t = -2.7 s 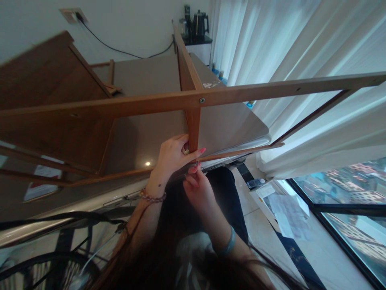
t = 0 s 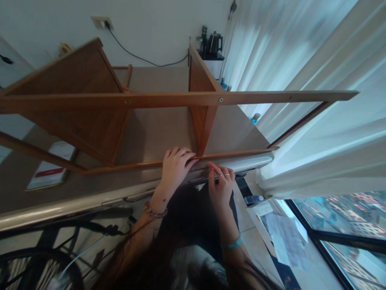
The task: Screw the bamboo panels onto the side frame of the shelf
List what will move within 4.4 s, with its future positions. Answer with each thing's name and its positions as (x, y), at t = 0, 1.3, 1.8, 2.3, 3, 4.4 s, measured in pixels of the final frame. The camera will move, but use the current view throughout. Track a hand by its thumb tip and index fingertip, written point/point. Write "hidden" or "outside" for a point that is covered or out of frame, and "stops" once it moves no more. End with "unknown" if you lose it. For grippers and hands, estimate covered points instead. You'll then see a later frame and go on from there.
bamboo shelf frame with panels: (213, 100) (213, 101) (214, 101) (214, 100) (212, 99) (203, 93)
left hand: (197, 160)/(195, 157) (200, 157)/(196, 156) (199, 158)/(198, 156) (198, 158)/(197, 156) (198, 158)/(197, 156) (152, 176)/(142, 158)
right hand: (213, 171)/(209, 163) (214, 167)/(209, 161) (227, 158)/(221, 154) (224, 156)/(218, 152) unknown

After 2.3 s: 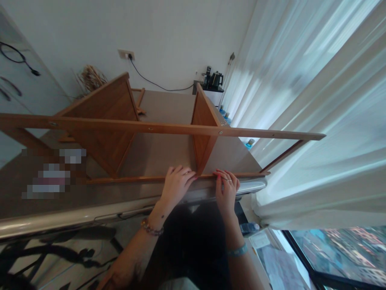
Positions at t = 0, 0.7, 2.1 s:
left hand: (196, 178)/(195, 176) (196, 177)/(195, 176) (150, 191)/(145, 173)

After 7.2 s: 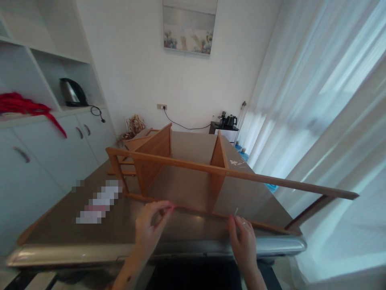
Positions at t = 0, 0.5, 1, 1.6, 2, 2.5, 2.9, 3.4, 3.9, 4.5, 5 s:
small metal hex key: (236, 212) (228, 196) (226, 198) (227, 196) (227, 196) (226, 196) (223, 196) hidden hidden (220, 203) (220, 203)
small screw: (172, 207) hidden hidden hidden hidden hidden hidden hidden (196, 216) hidden hidden
left hand: (169, 209)/(168, 203) (179, 197)/(182, 193) (181, 201)/(184, 198) (182, 209)/(186, 205) (181, 211)/(185, 207) (179, 213)/(183, 209) (176, 213)/(180, 208) (183, 207)/(185, 200) (194, 218)/(194, 212) (219, 240)/(212, 235) (203, 229)/(203, 226)
right hand: (230, 219)/(229, 226) (227, 202)/(224, 207) (227, 205)/(224, 207) (227, 203)/(225, 208) (226, 203)/(224, 207) (225, 204)/(224, 209) (222, 204)/(222, 211) (223, 200)/(224, 207) (218, 196)/(223, 203) (221, 245)/(214, 227) (240, 196)/(234, 192)

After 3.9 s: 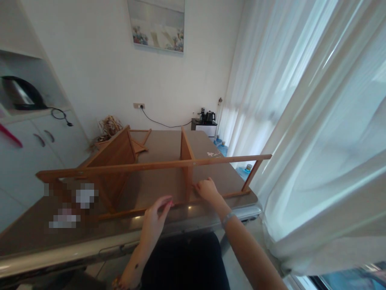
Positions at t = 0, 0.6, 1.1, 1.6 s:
left hand: (170, 203)/(170, 199) (187, 213)/(183, 212) (178, 211)/(179, 209) (176, 198)/(175, 202)
right hand: (194, 184)/(199, 189) (188, 216)/(183, 205) (210, 180)/(206, 178) unknown

